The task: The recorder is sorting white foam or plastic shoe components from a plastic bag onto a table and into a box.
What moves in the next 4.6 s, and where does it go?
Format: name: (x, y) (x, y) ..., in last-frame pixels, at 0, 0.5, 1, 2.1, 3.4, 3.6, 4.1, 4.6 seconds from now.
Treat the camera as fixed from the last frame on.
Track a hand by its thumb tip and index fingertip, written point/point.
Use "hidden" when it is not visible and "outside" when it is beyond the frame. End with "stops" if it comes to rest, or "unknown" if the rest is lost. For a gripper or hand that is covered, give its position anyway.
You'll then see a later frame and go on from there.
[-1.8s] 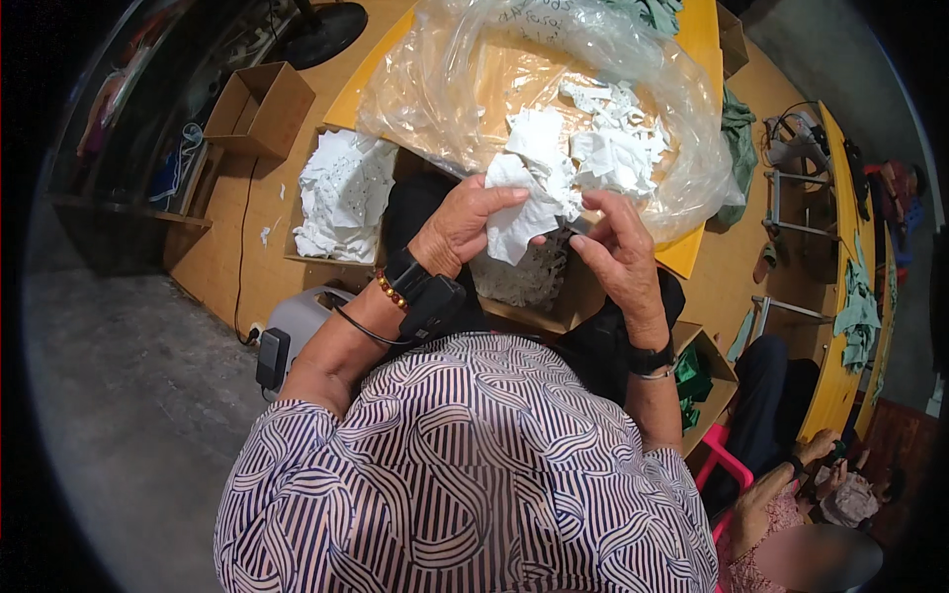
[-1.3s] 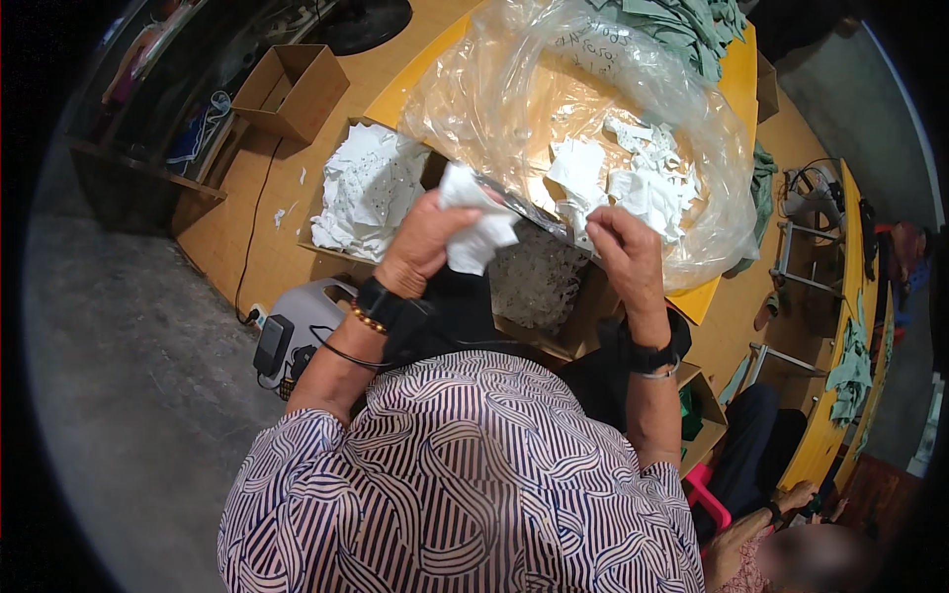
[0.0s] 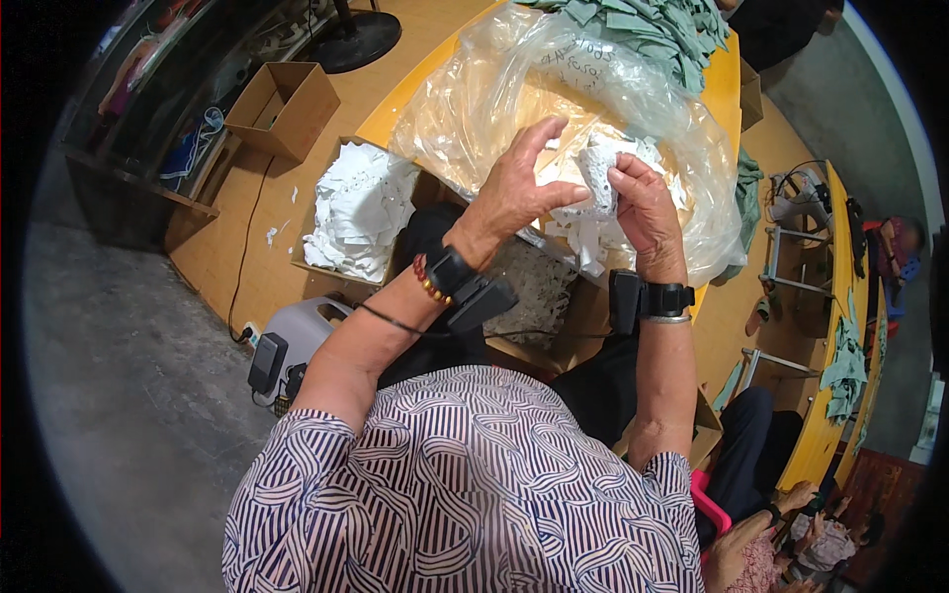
white fabric piece: (598, 193) (562, 211) (544, 184) (535, 192) (370, 190) hidden hidden hidden
white fabric piece: hidden hidden hidden hidden (576, 220) (613, 189) (587, 234) (557, 201)
left hand: (578, 188)/(567, 131) (563, 180)/(566, 177) (544, 143)/(559, 144) (504, 155)/(536, 152) (338, 224)/(348, 226) (385, 205)/(401, 195) (594, 218)/(597, 175) (536, 166)/(548, 167)
right hand: (616, 168)/(605, 155) (619, 187)/(615, 178) (607, 185)/(615, 162) (573, 245)/(571, 233) (583, 202)/(588, 193) (630, 165)/(623, 166) (588, 191)/(581, 194) (609, 216)/(598, 204)

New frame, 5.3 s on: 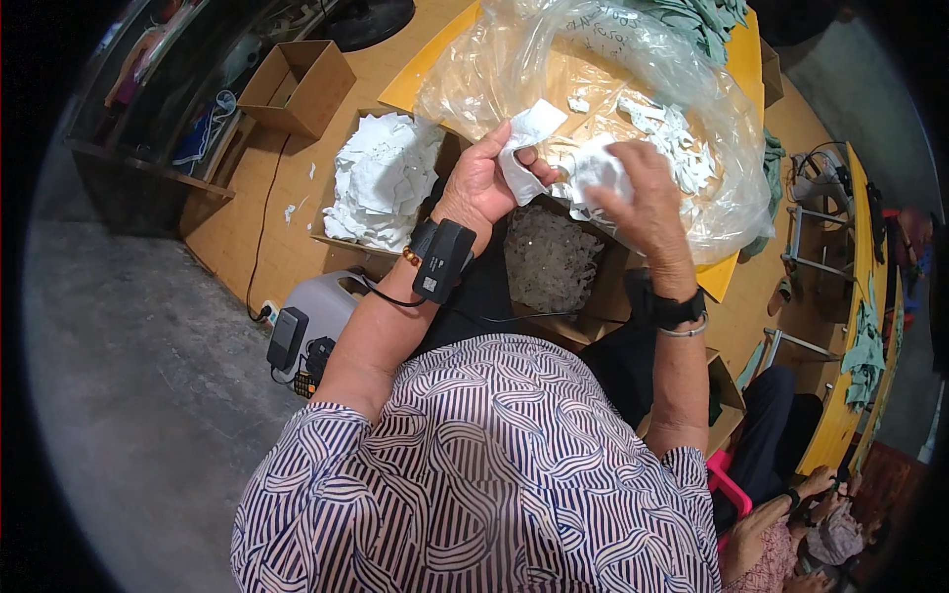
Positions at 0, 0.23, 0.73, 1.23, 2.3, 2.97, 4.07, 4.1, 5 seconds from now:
white fabric piece: (526, 145) (481, 124) (279, 170) (371, 172) hidden hidden hidden hidden hidden
white fabric piece: (598, 172) (609, 166) (625, 167) (628, 181) (625, 184) (574, 152) (376, 122) (370, 127) hidden
white fabric piece: hidden hidden hidden hidden hidden (659, 189) (673, 192) (673, 193) (639, 176)
left hand: (499, 119)/(530, 127) (448, 105)/(483, 105) (250, 169)/(264, 156) (346, 151)/(348, 148) (623, 172)/(628, 125) (572, 107)/(587, 106) (355, 99)/(371, 84) (345, 107)/(360, 92) (619, 173)/(623, 149)
right hand: (614, 178)/(618, 156) (604, 195)/(606, 184) (639, 182)/(641, 177) (661, 157)/(664, 160) (614, 143)/(608, 138) (663, 153)/(666, 145) (692, 174)/(694, 173) (687, 175)/(691, 177) (661, 164)/(648, 146)

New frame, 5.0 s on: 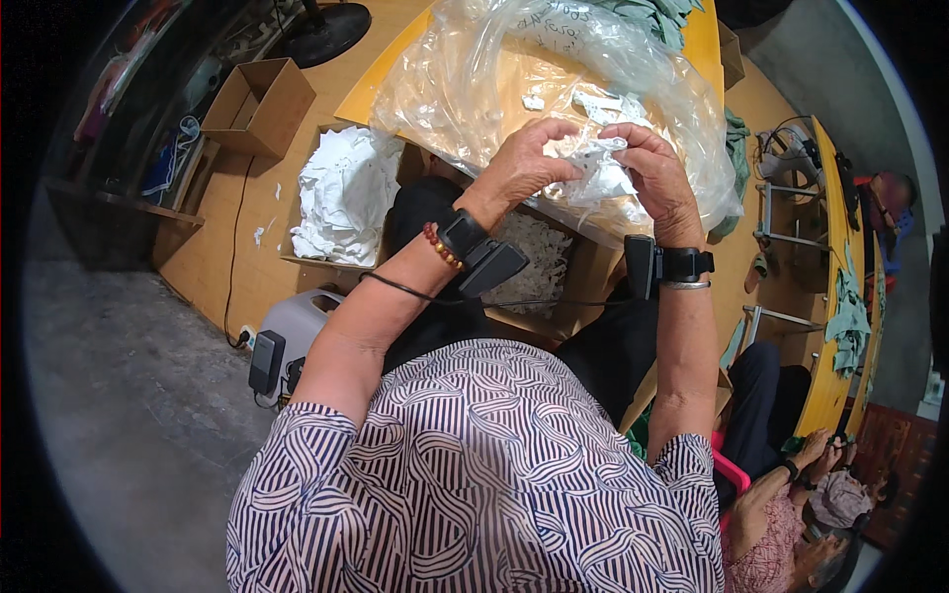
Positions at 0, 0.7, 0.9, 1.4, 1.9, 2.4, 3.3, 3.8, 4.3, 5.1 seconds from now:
white fabric piece: (596, 168) (561, 152) (576, 154) (589, 167) (571, 155) (545, 121) (549, 136) (548, 151) (540, 144) (531, 110)
left hand: (575, 166)/(577, 142) (546, 133)/(552, 133) (538, 131)/(544, 123) (594, 182)/(593, 115) (572, 125)/(580, 118) (523, 90)/(532, 82) (507, 108)/(527, 100) (527, 122)/(543, 119) (516, 114)/(537, 112) (493, 70)/(521, 69)
right hand: (618, 153)/(603, 136) (581, 181)/(587, 150) (607, 160)/(600, 147) (605, 144)/(594, 146) (600, 166)/(582, 146) (628, 174)/(631, 165) (606, 181)/(601, 195) (637, 165)/(629, 181) (591, 182)/(607, 151) (662, 167)/(664, 169)

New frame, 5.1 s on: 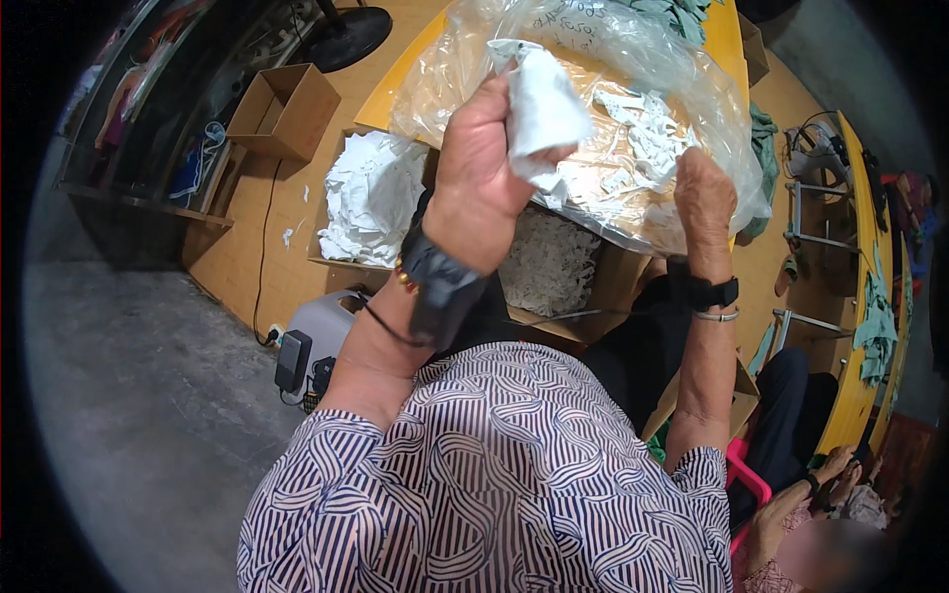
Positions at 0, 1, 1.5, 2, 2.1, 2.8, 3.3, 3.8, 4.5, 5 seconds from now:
white fabric piece: (543, 111) (604, 181) (584, 197) (467, 248) (393, 214) (384, 189) hidden hidden hidden hidden
bunch of white fabric scraps: (644, 139) (644, 139) (644, 139) (644, 139) (644, 139) (640, 136) (588, 158) (593, 160) (578, 156) (584, 156)
left hand: (501, 73)/(529, 70) (584, 179)/(583, 152) (539, 214)/(543, 167) (464, 238)/(468, 210) (391, 210)/(390, 188) (357, 162)/(355, 150) (563, 135)/(570, 113) (520, 108)/(523, 104) (489, 101)/(497, 91) (534, 105)/(540, 98)
right hand: (684, 165)/(686, 167) (627, 156)/(620, 145) (627, 159)/(619, 147) (505, 209)/(497, 206) (576, 167)/(576, 154) (663, 165)/(662, 149) (621, 142)/(631, 143) (681, 158)/(684, 150) (631, 155)/(629, 149) (636, 141)/(636, 134)

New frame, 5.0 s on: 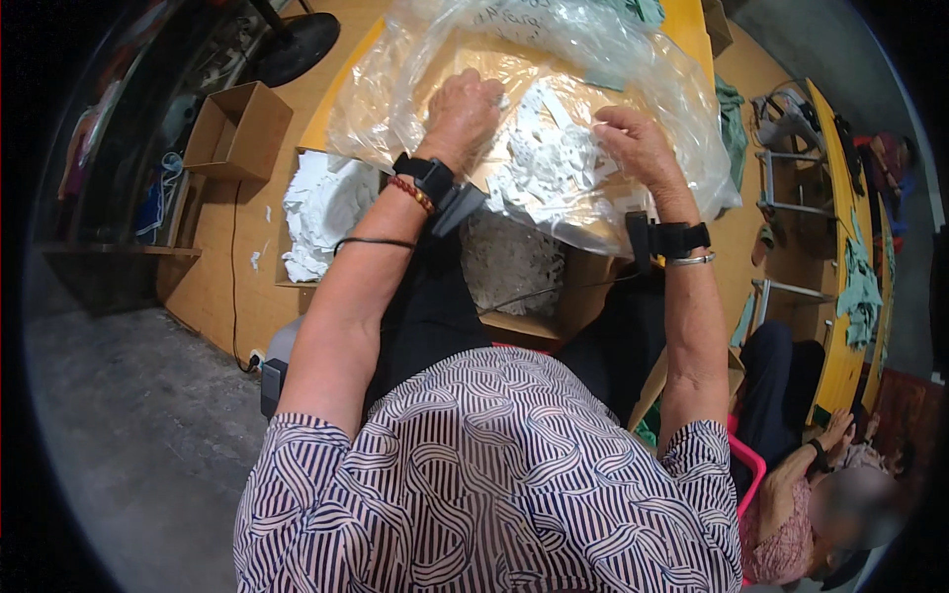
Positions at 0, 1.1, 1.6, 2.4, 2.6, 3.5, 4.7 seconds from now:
clear plastic bag: (531, 107) (531, 107) (531, 107) (531, 107) (530, 116) (551, 84) (545, 162)
bunch of white fabric scraps: (549, 151) (551, 154) (520, 162) (531, 258) (504, 263) hidden hidden
left hand: (493, 102)/(499, 95) (525, 164)/(523, 137) (504, 151)/(508, 140) (503, 191)/(511, 183) (473, 153)/(484, 138) (450, 60)/(443, 43) (551, 198)/(562, 175)
right hand: (603, 132)/(602, 124) (574, 156)/(603, 116) (542, 162)/(541, 151) (536, 270)/(528, 244) (551, 266)/(558, 252) (676, 90)/(703, 68) (602, 233)/(648, 173)

